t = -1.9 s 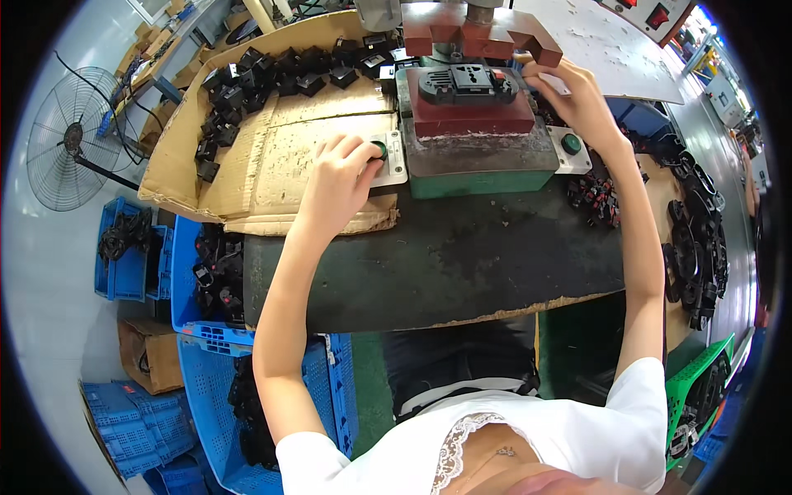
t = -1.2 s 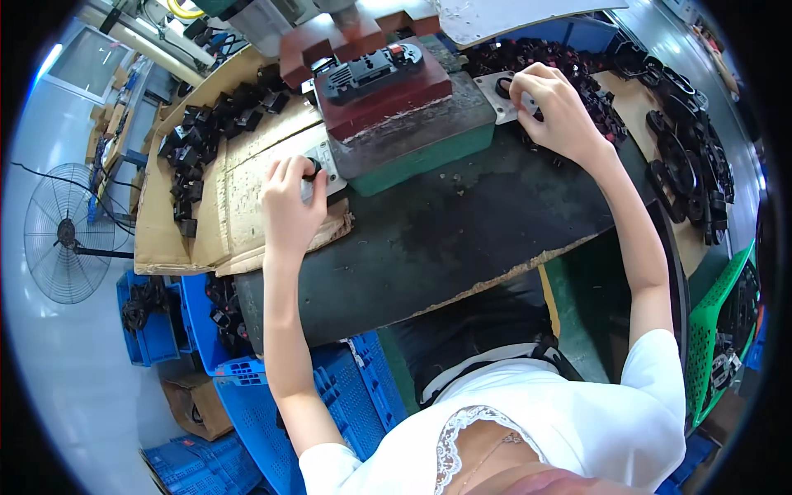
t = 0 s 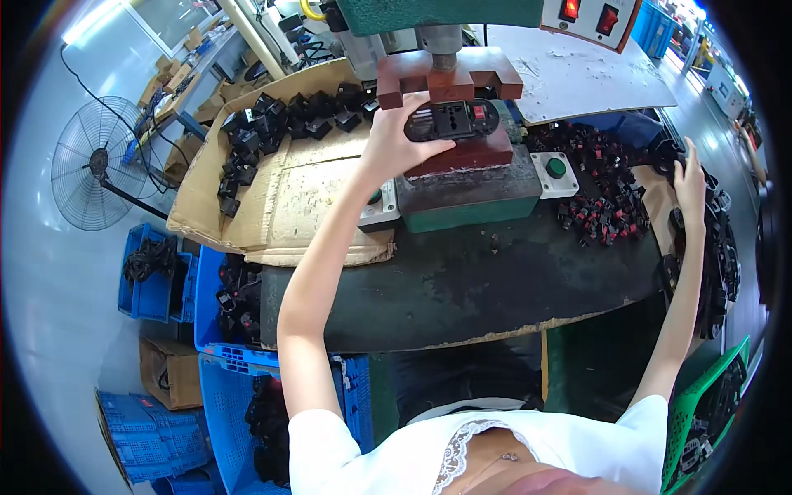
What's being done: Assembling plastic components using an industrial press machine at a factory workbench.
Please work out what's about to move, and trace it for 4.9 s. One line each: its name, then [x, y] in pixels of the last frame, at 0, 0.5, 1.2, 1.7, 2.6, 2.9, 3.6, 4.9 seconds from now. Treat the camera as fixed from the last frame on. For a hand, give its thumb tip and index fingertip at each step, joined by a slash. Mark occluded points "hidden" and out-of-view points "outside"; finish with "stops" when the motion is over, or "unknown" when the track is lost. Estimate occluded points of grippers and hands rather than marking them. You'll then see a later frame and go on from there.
black oval socket faceplate: [452, 120] [238, 244] hidden hidden hidden hidden hidden hidden
black oval socket faceplate: [668, 158] [557, 127] [452, 110] [445, 121] stops
black square socket module: hidden hidden hidden hidden [326, 109] [319, 109] [344, 107] [447, 117]
left hand: [453, 146]/[436, 103] [255, 250]/[225, 247] [202, 300]/[198, 297] [285, 129]/[290, 127] [331, 121]/[314, 106] [317, 121]/[308, 107] [332, 107]/[339, 100] [448, 134]/[444, 108]
right hand: [681, 159]/[686, 138] [594, 122]/[582, 102] [477, 95]/[476, 87] [453, 140]/[439, 99] [650, 197]/[650, 188] [630, 186]/[628, 177] [603, 192]/[599, 180] [519, 135]/[507, 113]

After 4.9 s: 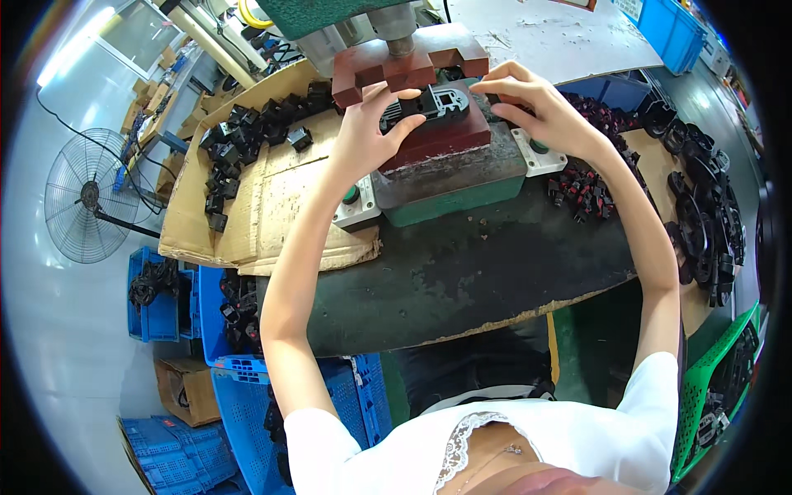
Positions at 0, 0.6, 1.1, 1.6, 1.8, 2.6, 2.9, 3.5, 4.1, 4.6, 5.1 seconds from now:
black oval socket faceplate: [424, 109] [424, 109] [424, 109] [424, 109] [424, 109] [424, 109] [424, 109] [424, 109] [413, 110] [267, 235] [227, 296]
black oval socket faceplate: hidden hidden hidden hidden hidden hidden hidden hidden [605, 100] [450, 114] [393, 116]
black square socket module: [417, 104] [419, 106] [419, 106] [419, 106] [419, 106] [419, 106] [419, 106] [419, 106] [416, 108] [264, 236] hidden
small red rocker switch: [485, 89] [449, 95] [442, 94] [444, 97] [445, 99] [445, 99] [445, 99] [445, 99] [441, 101] [281, 221] [226, 286]
left hand: [421, 121]/[414, 95] [353, 156]/[352, 134] [347, 196]/[348, 189] [349, 198]/[345, 190] [350, 200]/[346, 192] [361, 196]/[349, 208] [348, 197]/[343, 207] [348, 203]/[338, 219] [411, 136]/[393, 96] [280, 251]/[252, 220] [245, 309]/[207, 301]
right hand: [496, 113]/[480, 92] [458, 97]/[453, 84] [452, 96]/[438, 86] [455, 98]/[439, 85] [520, 106]/[507, 89] [539, 145]/[531, 129] [552, 151]/[543, 139] [633, 118]/[652, 130] [604, 114]/[610, 87] [465, 128]/[460, 104] [408, 117]/[385, 95]

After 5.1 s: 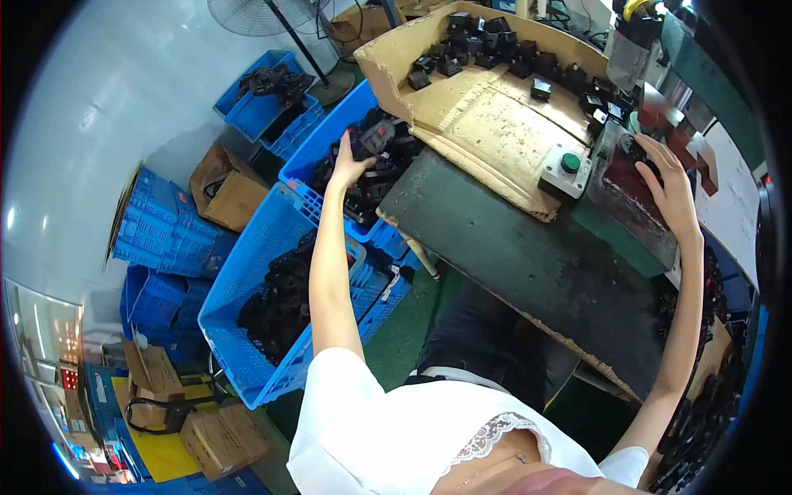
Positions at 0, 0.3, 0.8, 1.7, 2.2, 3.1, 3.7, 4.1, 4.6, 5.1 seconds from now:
black oval socket faceplate: [637, 153] [644, 157] [649, 164] stops
black square socket module: hidden hidden hidden hidden hidden [646, 151] [651, 156] [660, 166] stops
small red rocker switch: hidden hidden hidden hidden hidden hidden [711, 267] [711, 264] [676, 180] [673, 179]
left hand: [372, 161]/[345, 127] [384, 136]/[382, 128] [524, 99]/[533, 87] [593, 104]/[584, 90] [578, 103]/[572, 88] [631, 157]/[631, 119] [641, 158]/[646, 138] [642, 172]/[652, 157] [602, 149]/[612, 131] [568, 171]/[567, 163]
right hand: [643, 163]/[642, 136] [645, 167]/[642, 140] [648, 180]/[645, 147] [751, 310]/[743, 304] [713, 288]/[715, 276] [695, 292]/[703, 288] [703, 276]/[707, 270] [705, 273]/[710, 261] [671, 184]/[673, 173] [673, 186]/[674, 176]

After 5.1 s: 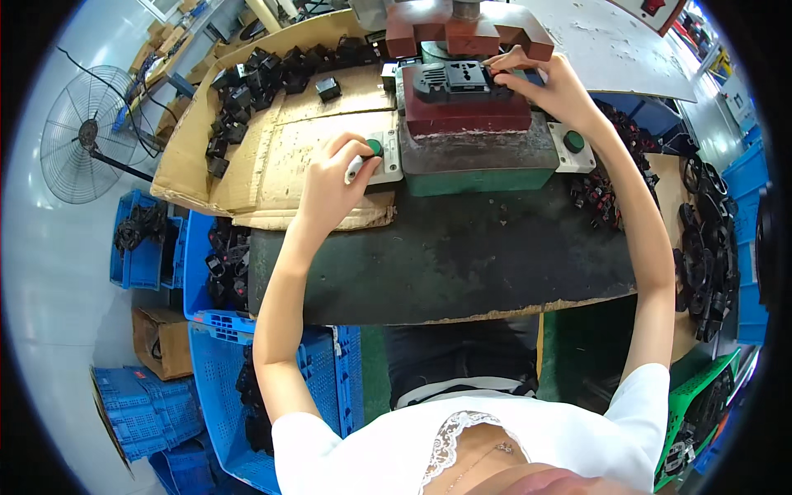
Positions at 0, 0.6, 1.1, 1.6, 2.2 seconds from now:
left hand: [375, 159]/[367, 154] [382, 165]/[373, 166] [380, 163]/[371, 168] [377, 164]/[366, 168] [459, 106]/[445, 63]
right hand: [501, 79]/[496, 68] [582, 152]/[582, 138] [574, 150]/[585, 141] [619, 132]/[619, 132] [700, 170]/[710, 177]

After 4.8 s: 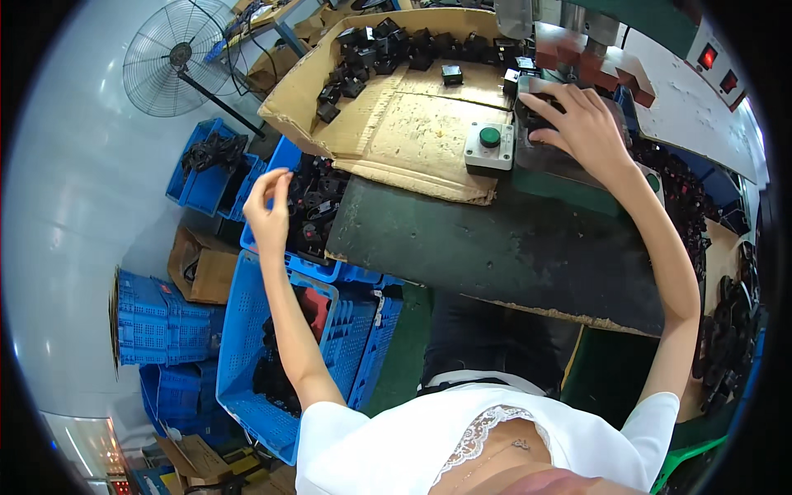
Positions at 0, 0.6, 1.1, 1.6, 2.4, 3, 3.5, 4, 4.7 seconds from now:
black oval socket faceplate: [563, 120] [567, 97] [578, 104] stops
black square socket module: hidden hidden hidden hidden [354, 99] [389, 125] [382, 117] [462, 52] [563, 89]
left hand: [283, 175]/[287, 171] [343, 106]/[341, 93] [334, 101]/[326, 97] [322, 115]/[310, 105] [363, 102]/[350, 91] [380, 99]/[374, 96] [398, 129]/[379, 96] [461, 70]/[453, 45] [565, 95]/[564, 69]
right hand: [543, 133]/[532, 92] [559, 115]/[548, 85] [633, 159]/[635, 148] [680, 177]/[679, 182] [661, 187]/[666, 176] [659, 190]/[663, 179] [657, 194]/[661, 184] [658, 192]/[655, 175] [659, 189]/[655, 174]

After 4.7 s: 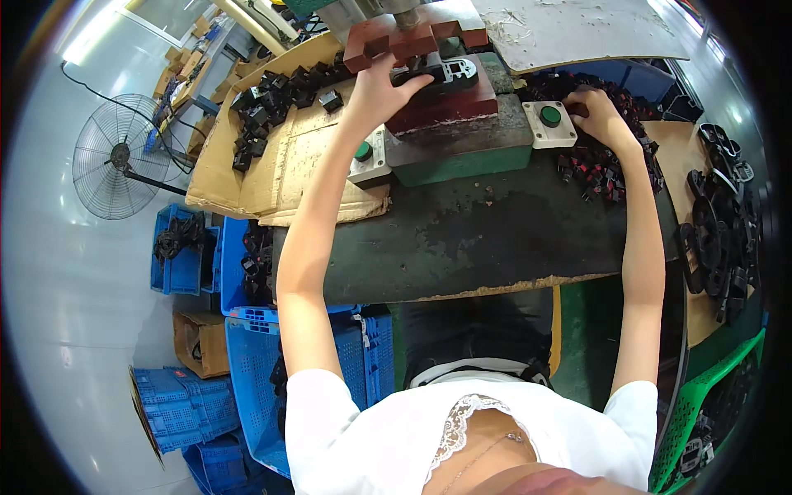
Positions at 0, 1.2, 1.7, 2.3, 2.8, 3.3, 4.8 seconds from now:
black oval socket faceplate: [436, 77] [436, 77] [436, 77] [436, 77] [436, 77] [436, 77] [401, 125]
black square socket module: [418, 71] [427, 73] [434, 72] [434, 72] [434, 72] [434, 72] [403, 124]
small red rocker switch: [575, 109] [485, 54] [458, 62] [463, 61] [462, 65] [462, 65] [434, 114]
left hand: [424, 74]/[415, 50] [440, 87]/[434, 67] [340, 122]/[331, 104] [333, 132]/[334, 122] [378, 158]/[375, 151] [380, 153]/[372, 147] [398, 153]/[367, 107]
right hand: [578, 117]/[568, 103] [485, 64]/[483, 47] [464, 66]/[460, 57] [470, 68]/[466, 59] [562, 115]/[559, 103] [563, 125]/[563, 113] [696, 181]/[703, 178]

